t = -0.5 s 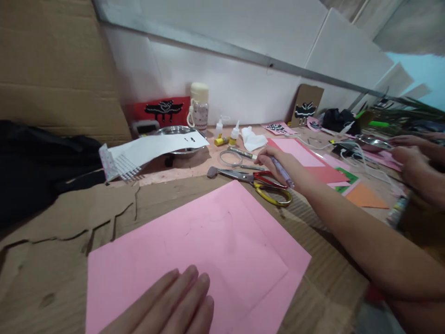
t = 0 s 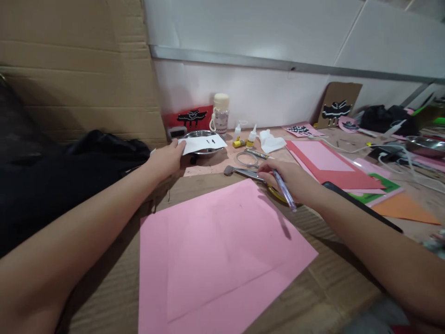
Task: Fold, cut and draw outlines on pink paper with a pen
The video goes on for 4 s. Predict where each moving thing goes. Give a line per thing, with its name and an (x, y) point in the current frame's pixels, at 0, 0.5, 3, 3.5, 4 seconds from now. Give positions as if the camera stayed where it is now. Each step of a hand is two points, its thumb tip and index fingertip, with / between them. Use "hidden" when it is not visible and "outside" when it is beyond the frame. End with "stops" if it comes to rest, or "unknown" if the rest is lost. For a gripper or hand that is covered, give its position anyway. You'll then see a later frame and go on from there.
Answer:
purple pen: (283, 188) (305, 202) (263, 216) (260, 205) (276, 219)
pink paper sheet with pen outline: (219, 250) (219, 250) (219, 250) (216, 231) (220, 233)
white rhinestone sticker sheet: (189, 146) (209, 264) hidden (203, 271) (203, 271)
left hand: (190, 159)/(189, 147) (184, 283)/(204, 235) unknown
right hand: (257, 175)/(259, 176) (263, 183)/(262, 186) (244, 220)/(246, 204) (242, 208)/(243, 190) (256, 225)/(252, 198)

